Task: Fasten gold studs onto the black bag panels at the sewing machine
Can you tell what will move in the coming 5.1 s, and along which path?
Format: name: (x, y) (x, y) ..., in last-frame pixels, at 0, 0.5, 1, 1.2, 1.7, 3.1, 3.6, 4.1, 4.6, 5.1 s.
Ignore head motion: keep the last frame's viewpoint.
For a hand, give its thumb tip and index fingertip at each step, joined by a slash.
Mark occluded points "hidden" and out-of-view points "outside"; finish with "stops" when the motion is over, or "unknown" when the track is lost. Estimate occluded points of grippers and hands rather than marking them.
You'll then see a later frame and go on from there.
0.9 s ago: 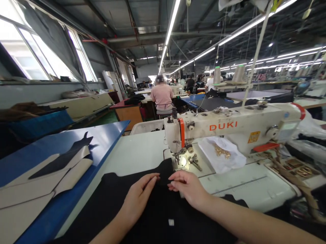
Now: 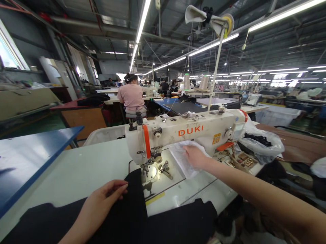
short black strap: hidden hidden hidden hidden hidden (132, 191) (136, 195) (128, 193) (129, 199) (130, 196)
small gold ring fitting: hidden hidden hidden (185, 159) (182, 179) (137, 189) (132, 196) (131, 191) (131, 196) (132, 194)
left hand: (127, 187)/(127, 185) (127, 187)/(127, 186) (129, 187)/(128, 186) (128, 189)/(128, 185) (130, 190)/(128, 189) (130, 192)/(131, 192) (134, 196)/(130, 196) (125, 186)/(127, 189) (130, 200)/(130, 199) (130, 199)/(125, 201)
right hand: (184, 153)/(181, 152) (180, 156)/(182, 153) (186, 156)/(183, 159) (186, 159)/(183, 158) (182, 178)/(182, 176) (134, 189)/(136, 188) (132, 196)/(133, 192) (128, 191)/(133, 190) (130, 198)/(133, 194) (134, 195)/(134, 200)

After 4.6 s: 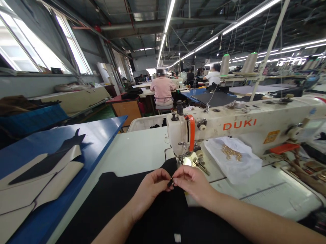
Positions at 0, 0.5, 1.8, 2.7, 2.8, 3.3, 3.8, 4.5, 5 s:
black bag panel: (158, 218) (158, 218) (158, 218) (158, 218) (158, 218) (164, 235) (164, 240) (164, 240) (164, 236)
short black strap: (171, 183) (171, 181) (172, 179) (174, 182) (175, 182) (183, 179) (175, 173) (178, 175) (179, 176)
small gold ring fitting: (172, 181) (173, 179) (174, 177) (175, 182) (173, 182) (181, 180) hidden hidden hidden
left hand: (171, 184)/(171, 183) (171, 184)/(167, 184) (173, 182)/(171, 182) (175, 184)/(174, 182) (171, 177)/(172, 175) (173, 187)/(173, 168) (173, 189)/(173, 171) (175, 177)/(178, 181) (175, 176)/(177, 181)
right hand: (172, 183)/(173, 179) (175, 181)/(175, 185) (176, 181)/(175, 177) (178, 184)/(177, 187) (178, 184)/(178, 187) (185, 180)/(187, 186) (177, 176)/(179, 182) (178, 174)/(179, 183) (185, 179)/(183, 181)

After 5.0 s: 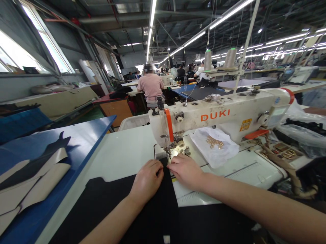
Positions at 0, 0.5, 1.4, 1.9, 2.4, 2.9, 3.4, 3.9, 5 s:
black bag panel: (150, 219) (151, 217) (151, 216) (151, 214) (153, 208) (154, 206) (154, 206) (155, 206) (155, 209)
right hand: (171, 170)/(170, 171) (170, 169)/(170, 171) (176, 194)/(172, 191) (172, 192)/(167, 190) (172, 193)/(167, 191) (171, 193)/(167, 190) (171, 193)/(167, 190) (171, 185)/(170, 175) (171, 183)/(168, 176)

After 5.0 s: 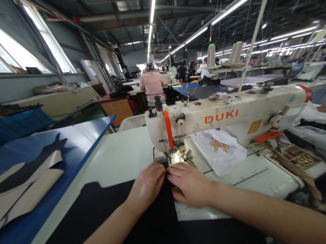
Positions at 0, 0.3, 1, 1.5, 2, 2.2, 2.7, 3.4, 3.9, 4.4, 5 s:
black bag panel: (153, 224) (152, 224) (152, 223) (161, 211) (160, 206) (160, 205) (160, 204) (157, 210) (157, 207) (159, 200) (157, 204)
left hand: (165, 172)/(168, 174) (163, 175)/(168, 173) (163, 177)/(169, 173) (167, 170)/(172, 166) (169, 166)/(173, 163) (169, 165)/(173, 163) stops
right hand: (172, 193)/(168, 183) (171, 194)/(168, 183) (170, 195)/(167, 192) (176, 184)/(174, 184) (176, 180)/(174, 180) (177, 179)/(174, 179) (177, 178)/(174, 178) (176, 179)/(173, 178) (176, 179)/(174, 178) stops

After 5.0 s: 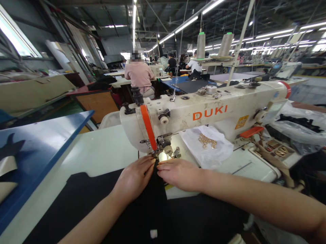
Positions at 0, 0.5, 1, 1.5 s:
black bag panel: (140, 213) (134, 235) outside outside
left hand: (155, 167)/(158, 162) (149, 179)/(154, 173) (145, 182)/(148, 184) outside
right hand: (162, 180)/(161, 179) (159, 193)/(157, 191) (154, 213)/(147, 210) (157, 209)/(146, 209)

